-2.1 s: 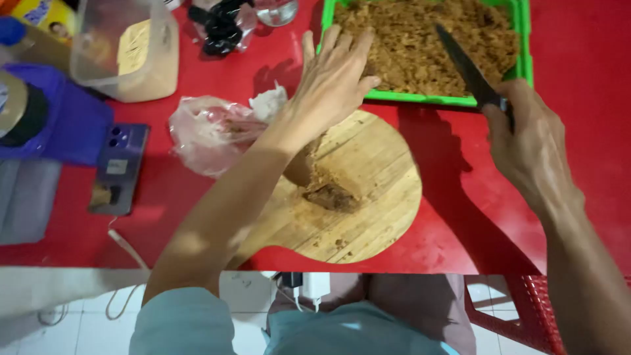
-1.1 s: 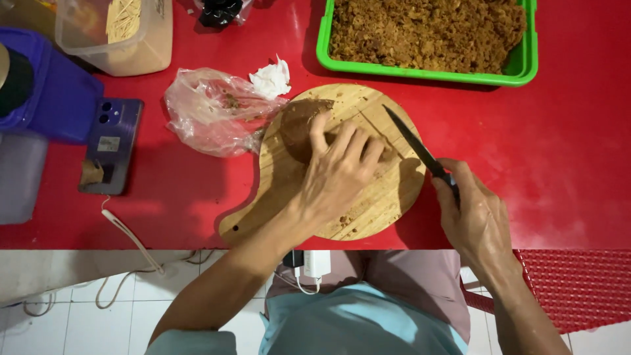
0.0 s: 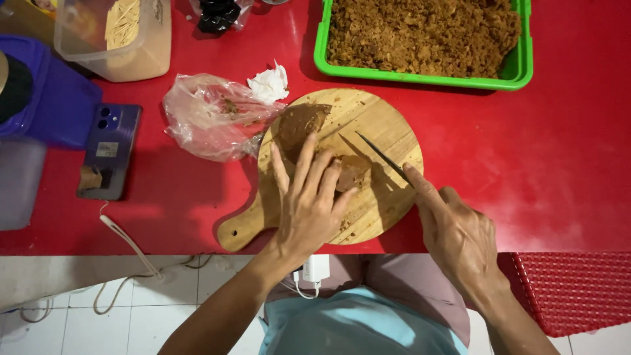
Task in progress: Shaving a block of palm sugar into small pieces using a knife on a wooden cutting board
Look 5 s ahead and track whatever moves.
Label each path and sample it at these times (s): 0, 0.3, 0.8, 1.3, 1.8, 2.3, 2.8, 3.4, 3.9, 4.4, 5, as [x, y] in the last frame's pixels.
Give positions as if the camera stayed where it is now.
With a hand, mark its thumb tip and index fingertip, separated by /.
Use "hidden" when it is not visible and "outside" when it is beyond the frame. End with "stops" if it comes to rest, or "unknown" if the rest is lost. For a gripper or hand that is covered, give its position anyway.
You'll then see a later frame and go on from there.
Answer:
black kitchen knife: [393, 166] [394, 167] [402, 165] [392, 168] [394, 163] [392, 161] [390, 164] [383, 156] [382, 156] [388, 162] [381, 155]
small brown palm sugar chunk: [343, 174] [348, 164] [345, 160] [349, 155] [353, 154] [352, 155] [347, 155] stops
left hand: [359, 187]/[342, 170] [371, 182]/[341, 156] [372, 168]/[354, 151] [344, 174]/[361, 157] [344, 166]/[371, 148] [358, 165]/[371, 149] [352, 173]/[368, 150] [351, 182]/[364, 154] [360, 183]/[365, 152] [361, 180]/[366, 151] [356, 182]/[366, 150]
right hand: [421, 202]/[408, 170] [427, 208]/[413, 170] [431, 206]/[421, 168] [436, 222]/[407, 176] [437, 216]/[408, 167] [431, 215]/[405, 166] [424, 217]/[399, 171] [418, 207]/[395, 161] [414, 206]/[393, 162] [422, 218]/[400, 172] [413, 203]/[392, 160]

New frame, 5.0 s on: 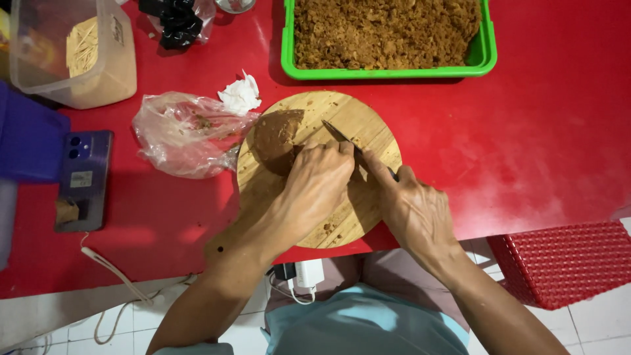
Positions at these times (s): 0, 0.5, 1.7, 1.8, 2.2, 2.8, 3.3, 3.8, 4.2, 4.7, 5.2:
left hand: [337, 181]/[342, 148] [337, 182]/[344, 149] [337, 180]/[342, 149] [340, 180]/[342, 146] [333, 182]/[340, 148] [334, 182]/[342, 150] [332, 176]/[341, 148] [333, 182]/[339, 149] [329, 185]/[337, 148] [326, 170]/[341, 146] [330, 183]/[338, 152]

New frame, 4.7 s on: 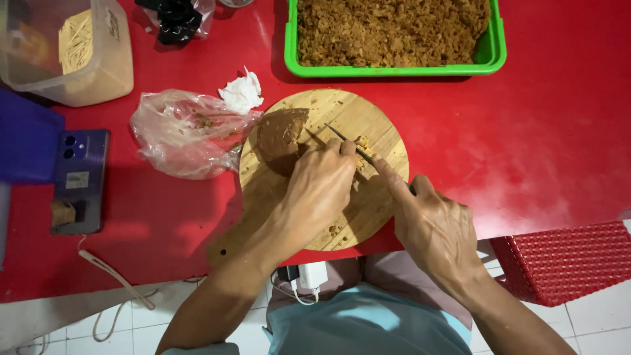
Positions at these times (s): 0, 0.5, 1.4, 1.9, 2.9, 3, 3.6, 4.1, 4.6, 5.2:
black kitchen knife: [366, 157] [365, 153] [357, 145] [363, 152] [357, 146] [357, 146] [357, 144] [364, 151] stops
left hand: [332, 170]/[347, 146] [336, 184]/[344, 152] [334, 176]/[347, 143] [332, 178]/[345, 146] [327, 170]/[347, 143] [327, 174]/[345, 142] [332, 177]/[347, 143] [336, 170]/[349, 143] [339, 180]/[347, 143] [336, 177]/[344, 147]
right hand: [412, 204]/[381, 161] [405, 200]/[383, 163] [388, 198]/[368, 149] [402, 201]/[379, 161] [395, 192]/[369, 149] [394, 189]/[367, 148] [392, 183]/[365, 147] [403, 199]/[377, 158] [401, 202]/[379, 159] [397, 200]/[374, 163]

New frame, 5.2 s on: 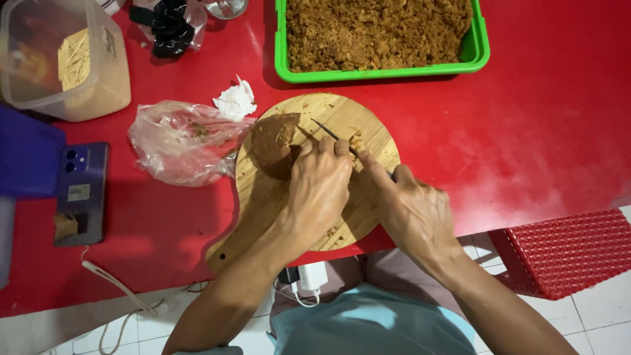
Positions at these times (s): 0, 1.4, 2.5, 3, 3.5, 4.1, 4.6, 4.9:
right hand: [389, 197]/[366, 162] [381, 180]/[356, 148] [389, 188]/[368, 158] [396, 195]/[375, 165] [382, 178]/[357, 150] [374, 187]/[366, 157] [387, 185]/[363, 152] [388, 196]/[368, 166]

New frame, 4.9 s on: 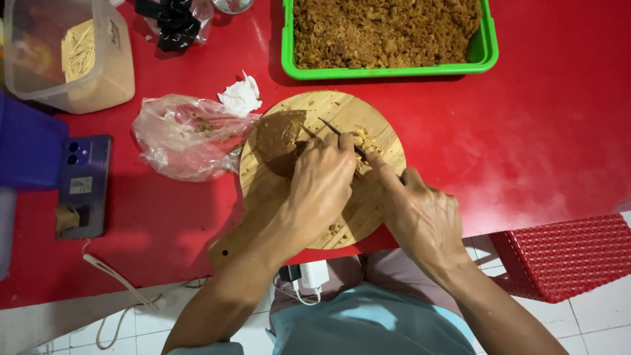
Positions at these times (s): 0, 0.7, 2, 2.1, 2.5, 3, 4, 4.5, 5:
black kitchen knife: [359, 151] [357, 150] [350, 141] [350, 141] [356, 146] [351, 140] [358, 146] [357, 147] [362, 153]
right hand: [394, 197]/[375, 166] [395, 196]/[374, 161] [390, 177]/[360, 142] [388, 177]/[360, 143] [397, 195]/[373, 152] [386, 180]/[360, 146] [396, 179]/[368, 148] [396, 191]/[369, 153] [396, 194]/[376, 161]

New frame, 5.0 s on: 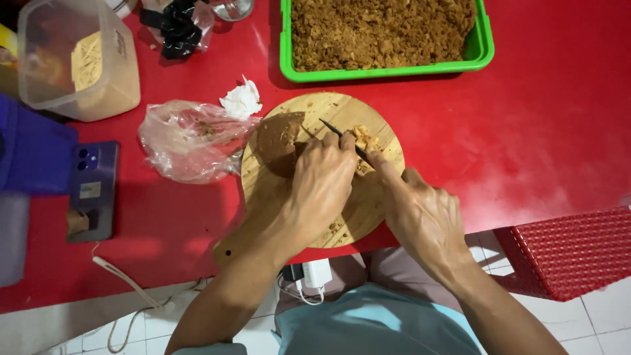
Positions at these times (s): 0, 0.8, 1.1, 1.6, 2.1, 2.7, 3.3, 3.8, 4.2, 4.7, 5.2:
black kitchen knife: [360, 152] [354, 143] [356, 152] [352, 142] [349, 141] [353, 144] [359, 153] [352, 146] stops
right hand: [395, 191]/[374, 159] [382, 172]/[363, 148] [391, 191]/[370, 158] [381, 170]/[363, 148] [382, 178]/[358, 148] [389, 185]/[368, 157] [396, 187]/[374, 161] [387, 190]/[364, 152] [393, 186]/[368, 148] [397, 194]/[367, 153] [388, 178]/[369, 155]

